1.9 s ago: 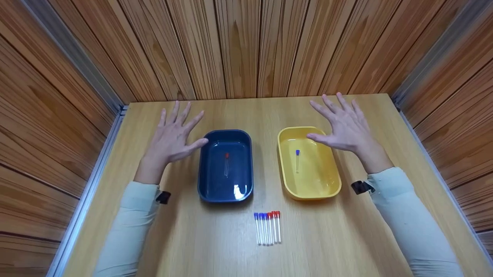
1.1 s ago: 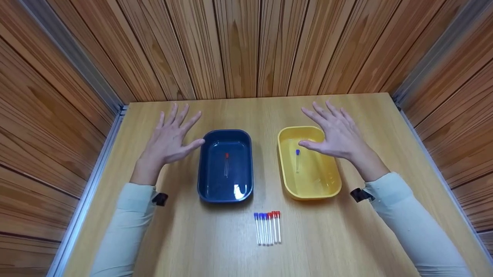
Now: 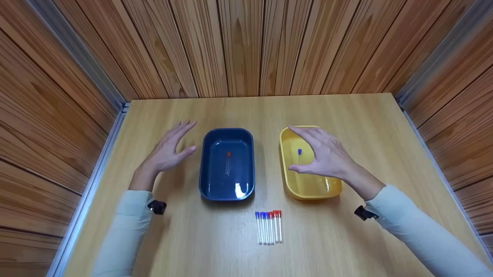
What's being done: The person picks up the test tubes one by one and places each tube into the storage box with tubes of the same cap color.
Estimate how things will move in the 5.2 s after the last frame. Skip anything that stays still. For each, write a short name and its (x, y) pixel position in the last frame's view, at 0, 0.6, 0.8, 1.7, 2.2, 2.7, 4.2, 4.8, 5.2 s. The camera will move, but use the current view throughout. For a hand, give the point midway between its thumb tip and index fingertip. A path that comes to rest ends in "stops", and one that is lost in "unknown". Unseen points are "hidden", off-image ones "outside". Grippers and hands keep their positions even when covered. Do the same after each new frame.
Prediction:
left hand: (200, 135) (204, 147) (204, 152) (208, 157) stops
right hand: (292, 148) (289, 164) (289, 170) (282, 188) (279, 202) (279, 214) (281, 230) stops

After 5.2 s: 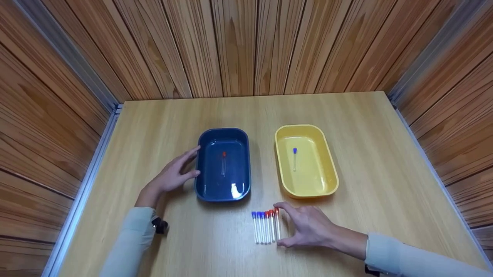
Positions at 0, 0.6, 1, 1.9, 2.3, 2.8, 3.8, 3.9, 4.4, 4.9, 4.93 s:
red-capped test tube: (278, 224) (276, 213) (270, 196) (243, 172) (232, 163) (222, 154) (214, 148) (214, 149) (214, 152) (214, 157) (214, 157)
right hand: (279, 226) (277, 214) (270, 196) (242, 171) (233, 162) (223, 153) (216, 146) (216, 148) (216, 151) (215, 156) (215, 157)

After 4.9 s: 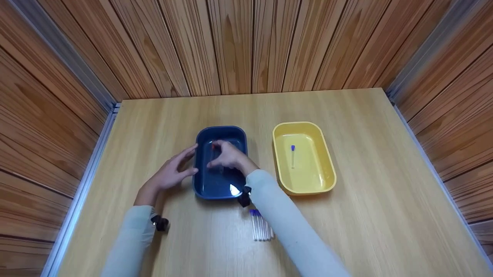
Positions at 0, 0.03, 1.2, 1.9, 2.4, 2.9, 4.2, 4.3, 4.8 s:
right hand: (214, 154) (213, 155) (214, 150) (216, 153) (228, 162) (240, 175) (264, 212) (265, 214) (271, 222)

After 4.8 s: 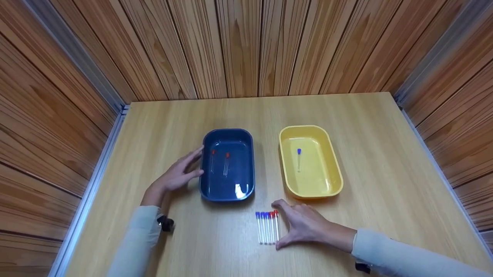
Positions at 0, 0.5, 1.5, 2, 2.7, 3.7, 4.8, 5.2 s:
red-capped test tube: (277, 226) (278, 226) (280, 227) (278, 223) (270, 196) (245, 165) (227, 146) (221, 145)
right hand: (276, 226) (279, 229) (280, 228) (280, 224) (272, 196) (246, 165) (229, 145) (224, 144)

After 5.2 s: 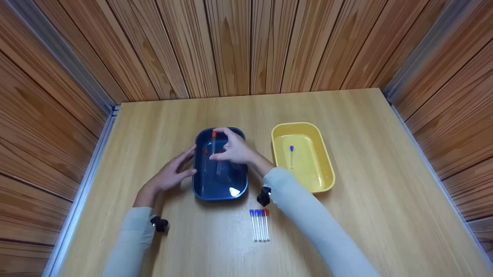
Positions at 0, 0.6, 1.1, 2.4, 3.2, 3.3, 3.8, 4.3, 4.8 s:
red-capped test tube: (213, 144) (211, 143) (212, 150) (208, 160) stops
right hand: (216, 143) (213, 142) (214, 149) (214, 157) (215, 149) (216, 148) (220, 159) (225, 169) (234, 182)

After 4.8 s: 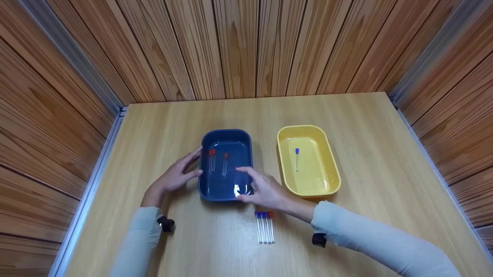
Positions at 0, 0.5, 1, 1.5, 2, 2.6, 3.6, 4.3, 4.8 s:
red-capped test tube: (272, 227) (272, 227) (272, 227) (272, 227) (272, 227) (272, 226) (268, 202) (254, 181) (243, 163)
right hand: (240, 183) (255, 200) (272, 206) (273, 221) (274, 227) (274, 226) (269, 203) (256, 181) (245, 160)

